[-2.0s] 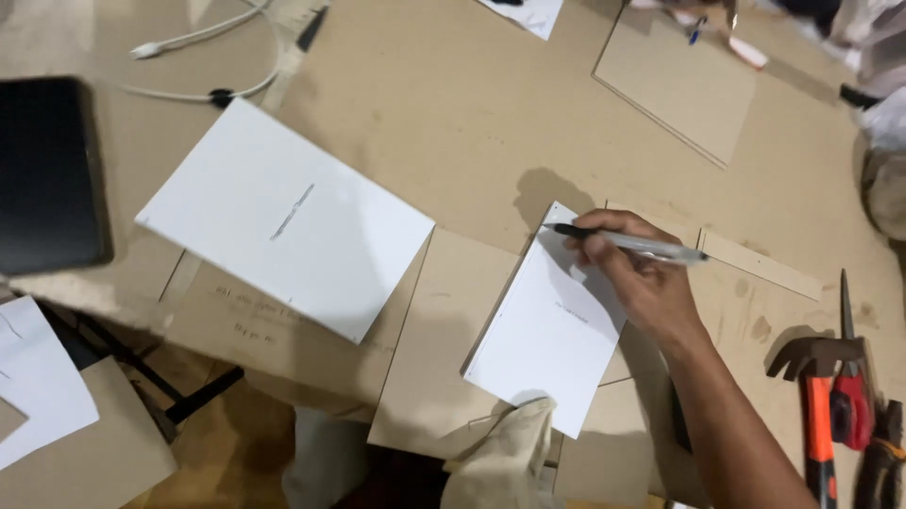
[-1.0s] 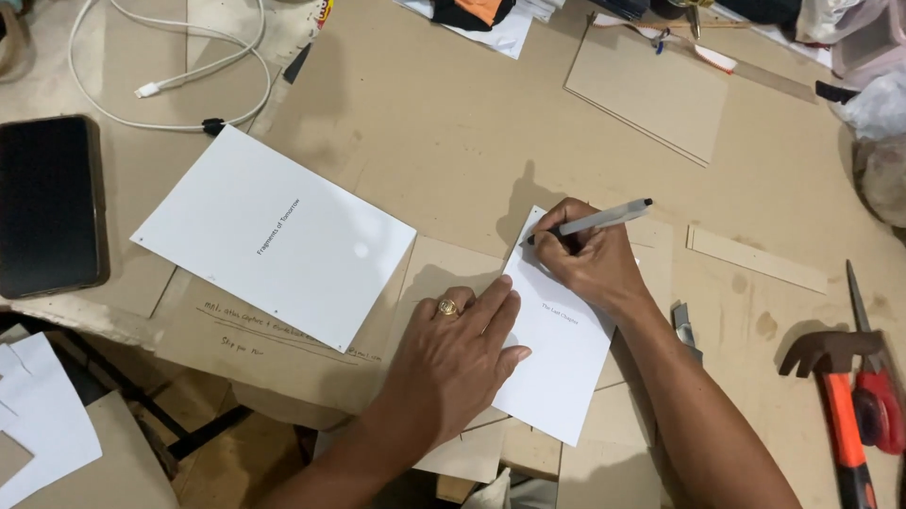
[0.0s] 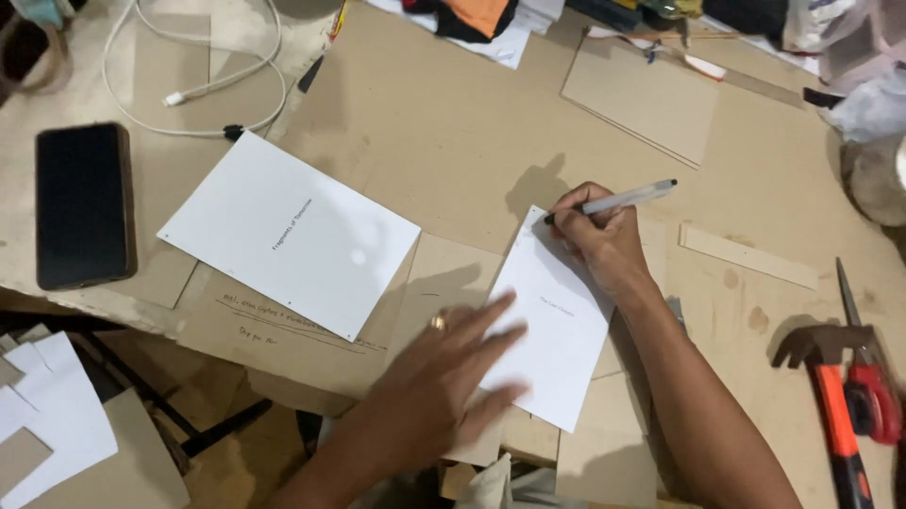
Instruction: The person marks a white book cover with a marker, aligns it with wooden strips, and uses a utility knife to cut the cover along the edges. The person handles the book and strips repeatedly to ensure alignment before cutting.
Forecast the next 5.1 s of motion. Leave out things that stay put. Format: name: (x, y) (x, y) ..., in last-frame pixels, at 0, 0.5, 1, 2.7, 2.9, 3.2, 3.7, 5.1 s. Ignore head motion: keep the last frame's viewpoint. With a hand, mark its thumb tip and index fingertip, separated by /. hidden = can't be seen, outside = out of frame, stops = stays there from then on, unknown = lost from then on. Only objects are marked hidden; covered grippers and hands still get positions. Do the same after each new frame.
grey marker pen with black grip: (612, 202) hidden hidden (776, 412) (778, 414) (781, 423) (777, 416) (780, 425)
white booklet titled Fragments of Tomorrow: (290, 232) (290, 232) (290, 232) (290, 232) (290, 232) (290, 232) (290, 232) (252, 310)
thin narrow cardboard strip: (546, 375) (546, 375) (546, 375) (546, 375) (546, 375) (552, 359) (546, 158) (535, 155)
right hand: (556, 215)/(554, 218) outside outside (769, 431)/(795, 414) (771, 437)/(799, 421) (776, 442)/(799, 423) (779, 444)/(795, 420) (565, 422)/(634, 382)

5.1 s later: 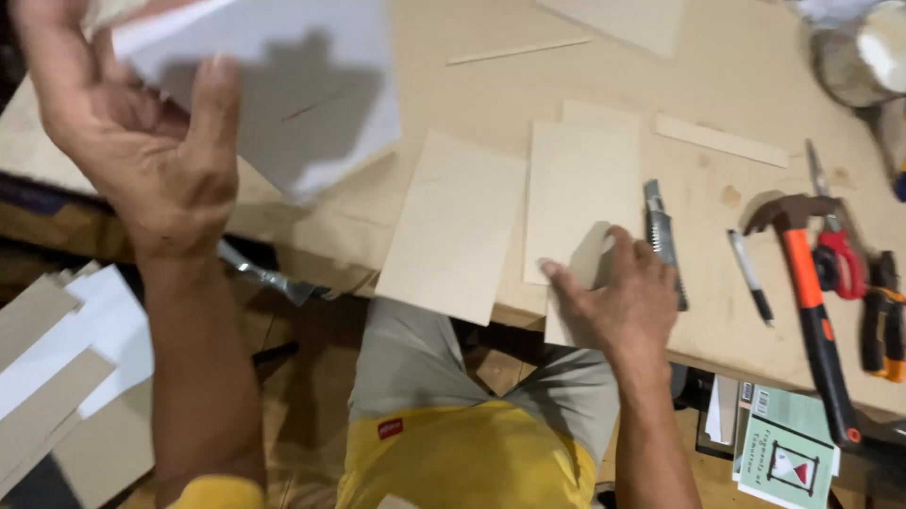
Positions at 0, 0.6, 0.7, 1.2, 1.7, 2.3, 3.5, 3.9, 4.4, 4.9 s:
white booklet titled Fragments of Tomorrow: (283, 88) (360, 349) (377, 372) (412, 392) (413, 382) (531, 222) (483, 217) stops
rectangular cardboard cover sheet: (580, 205) (584, 208) (609, 215) (495, 230) (482, 219) (482, 219) (482, 219) (482, 219) (482, 219) hidden
left hand: (235, 72)/outside (302, 261)/(294, 201) (332, 302)/(335, 241) (369, 343)/(375, 276) (379, 351)/(374, 276) (444, 314)/(427, 263) (441, 309)/(427, 283) (441, 308)/(426, 285) (439, 307)/(426, 283) (446, 305)/(436, 282)
right hand: (549, 262)/(612, 234) (609, 251)/(668, 208) (648, 251)/(687, 215) (529, 271)/(561, 232) (544, 293)/(562, 256) (573, 245)/(586, 217) (518, 240)/(549, 219) (517, 240)/(550, 220) (519, 240)/(550, 219) (555, 210)/(567, 202)

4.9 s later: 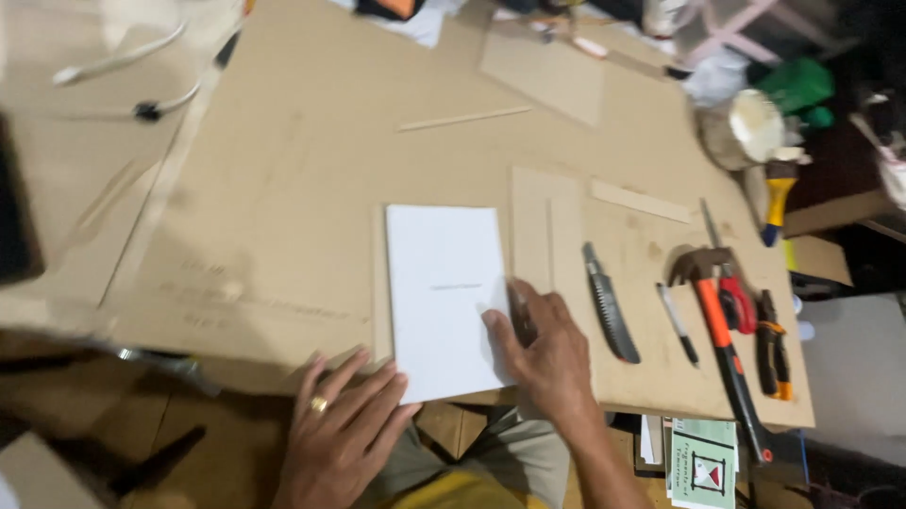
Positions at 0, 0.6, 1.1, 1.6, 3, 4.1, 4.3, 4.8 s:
grey marker pen with black grip: (678, 325) (678, 325) (678, 325) (678, 318) (524, 286) (452, 285) stops
ruler-sized cardboard strip: (641, 201) (626, 179) (416, 432) (268, 251) (383, 254) stops
left hand: (418, 406)/(408, 385) (427, 417)/(404, 385) (502, 426)/(486, 351) (344, 292)/(342, 276) (403, 318)/(397, 299) stops
right hand: (524, 293)/(528, 277) (651, 196)/(633, 179) (518, 388)/(508, 386) (678, 332)/(681, 314) (520, 299)/(521, 258) (450, 295)/(429, 289) stops

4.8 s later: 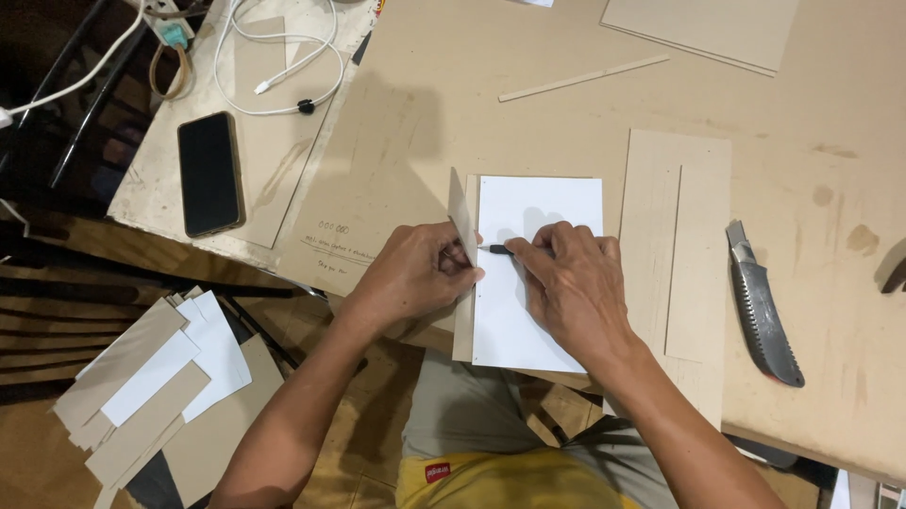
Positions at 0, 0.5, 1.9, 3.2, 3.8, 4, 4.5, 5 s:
grey marker pen with black grip: (532, 253) (534, 251) outside (602, 314) (597, 313) (595, 312) (542, 277) (521, 257)
ruler-sized cardboard strip: (463, 218) (462, 219) (380, 251) (436, 222) (449, 219) (464, 218) (471, 222) (470, 225)
left hand: (474, 279)/(475, 261) (475, 277)/(471, 261) (477, 314)/(492, 297) (474, 282)/(469, 268) (469, 280)/(467, 263) (475, 281)/(476, 267) (465, 285)/(474, 260) (464, 284)/(473, 268)
right hand: (535, 267)/(512, 259) (534, 263)/(510, 256) outside (585, 310)/(600, 269) (584, 315)/(596, 276) (582, 314)/(593, 273) (539, 282)/(528, 264) (516, 268)/(499, 257)

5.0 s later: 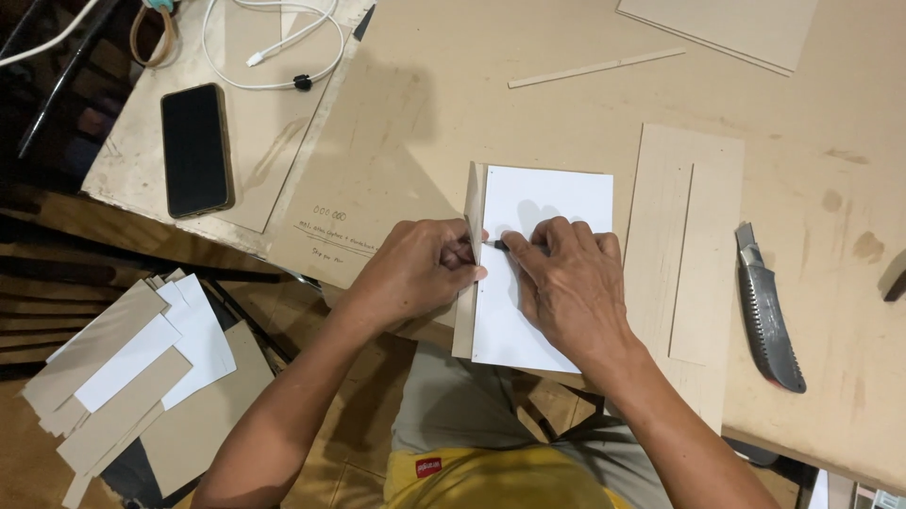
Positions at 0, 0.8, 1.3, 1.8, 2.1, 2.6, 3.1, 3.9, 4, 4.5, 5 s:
grey marker pen with black grip: (531, 250) (530, 279) outside outside outside outside outside outside outside (657, 266) (588, 215)
white booklet titled Fragments of Tomorrow: (544, 267) (544, 267) (544, 267) (544, 267) (544, 267) (544, 267) (546, 268) (563, 316) (556, 316) stops
ruler-sized cardboard strip: (474, 215) (470, 214) (373, 245) (655, 475) (754, 365) (753, 377) (598, 387) (737, 341) stops
left hand: (472, 277)/(481, 261) (472, 279)/(479, 267) (479, 330)/(494, 300) outside (580, 390)/(572, 351) (531, 380)/(543, 326) (504, 313)/(463, 241) (497, 327)/(495, 267) (501, 315)/(496, 269) (514, 296)/(514, 262) (511, 288)/(509, 259)
right hand: (524, 261)/(506, 249) (536, 296)/(507, 273) (895, 365)/(899, 324) (664, 496)/(650, 456) (739, 411)/(756, 353) (745, 409)/(769, 364) (587, 415)/(595, 346) outside outside (607, 239)/(585, 228) (529, 229)/(519, 222)

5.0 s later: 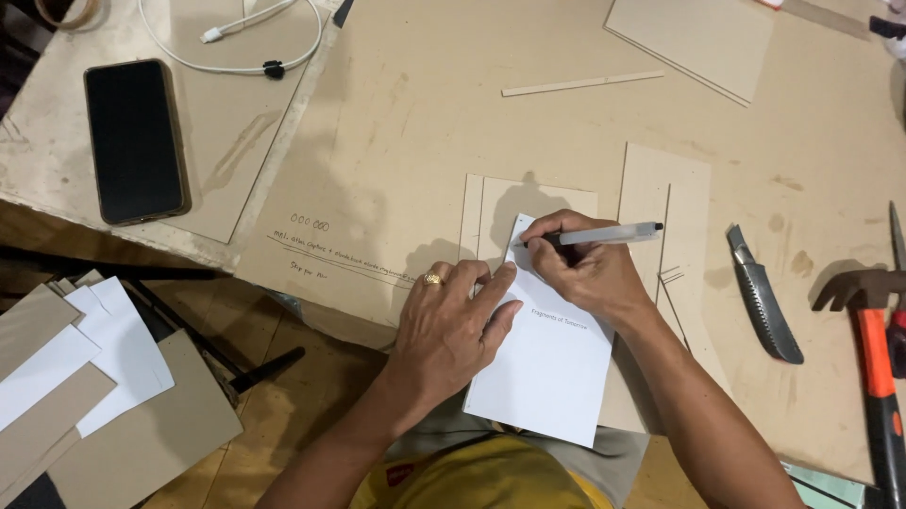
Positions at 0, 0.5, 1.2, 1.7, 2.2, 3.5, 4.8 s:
grey marker pen with black grip: (595, 236) (577, 235) (610, 219) (721, 444) outside (896, 392) (839, 353)
white booklet titled Fragments of Tomorrow: (546, 329) (546, 329) (546, 329) (546, 328) (592, 329) hidden hidden
ruler-sized cardboard strip: (697, 332) (697, 332) (697, 332) (697, 332) (697, 332) (697, 332) (813, 400)
left hand: (514, 304)/(510, 274) (515, 302)/(511, 274) (508, 334)/(506, 295) (491, 424)/(484, 445) (550, 388)/(521, 334) (654, 82)/(661, 57) (651, 427)/(669, 401)
right hand: (532, 246)/(521, 238) (523, 253)/(515, 249) (548, 235)/(538, 231) (660, 415)/(642, 380) outside/(703, 487) (841, 384)/(823, 425) (833, 431)/(841, 390)

